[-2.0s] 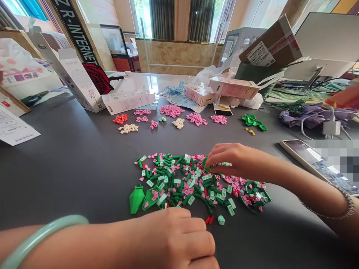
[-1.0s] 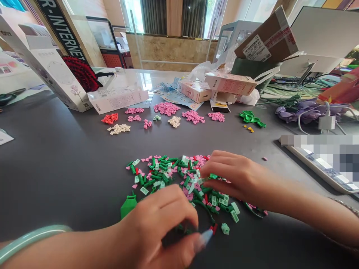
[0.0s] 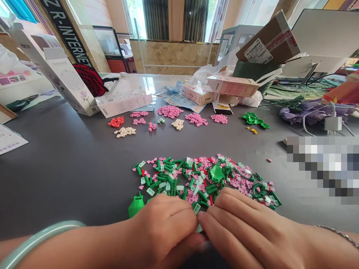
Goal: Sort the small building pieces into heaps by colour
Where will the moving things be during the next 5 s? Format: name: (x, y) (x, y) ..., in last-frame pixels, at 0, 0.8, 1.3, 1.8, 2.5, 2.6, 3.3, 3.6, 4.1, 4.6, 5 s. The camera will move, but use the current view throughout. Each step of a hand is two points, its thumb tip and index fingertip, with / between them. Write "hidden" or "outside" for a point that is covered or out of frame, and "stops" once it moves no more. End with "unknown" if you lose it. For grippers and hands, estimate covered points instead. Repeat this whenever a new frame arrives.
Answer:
small mint green plate pieces: hidden (208, 227) (215, 220) (212, 217) (208, 220) (208, 227) (205, 212) (211, 163) (224, 143) stops
left hand: (207, 241)/(190, 251) (210, 247)/(201, 252) (211, 222)/(201, 250) (212, 221)/(186, 224) (207, 224)/(188, 231) (208, 232)/(188, 234) (208, 227)/(182, 235) (206, 224)/(182, 232) (208, 246)/(182, 252) (207, 254)/(178, 256) (200, 243)/(179, 247)
right hand: (192, 249)/(194, 234) (222, 234)/(203, 230) (231, 223)/(219, 232) (224, 222)/(216, 228) (205, 195)/(221, 217) (206, 187)/(220, 208) (197, 224)/(198, 222) (210, 163)/(209, 167) (225, 143)/(222, 145) (191, 157)/(185, 163) (191, 158)/(189, 161)

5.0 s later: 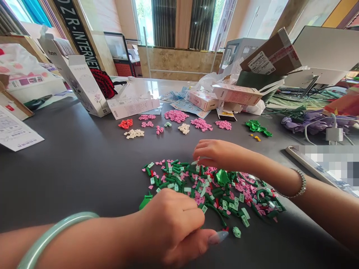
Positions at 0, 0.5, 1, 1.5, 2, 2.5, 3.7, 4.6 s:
small mint green plate pieces: (195, 163) (213, 227) (212, 235) (211, 224) (219, 156) (228, 148) (232, 149) (232, 149)
small mint green plate: hidden hidden hidden hidden hidden hidden (207, 219) (207, 211)
small mint green plate: hidden hidden hidden hidden hidden hidden (206, 221) (207, 233)
left hand: (214, 236)/(190, 243) (214, 226)/(189, 228) (214, 241)/(186, 246) (212, 243)/(184, 246) (223, 253)/(183, 241) (223, 253)/(184, 240) (213, 224)/(191, 225) (211, 235)/(187, 241)
right hand: (198, 161)/(196, 164) (211, 233)/(225, 244) (218, 235)/(224, 255) (213, 229)/(228, 251) (222, 157)/(223, 165) (227, 150)/(227, 153) (210, 221)/(213, 227) (209, 216)/(215, 239)

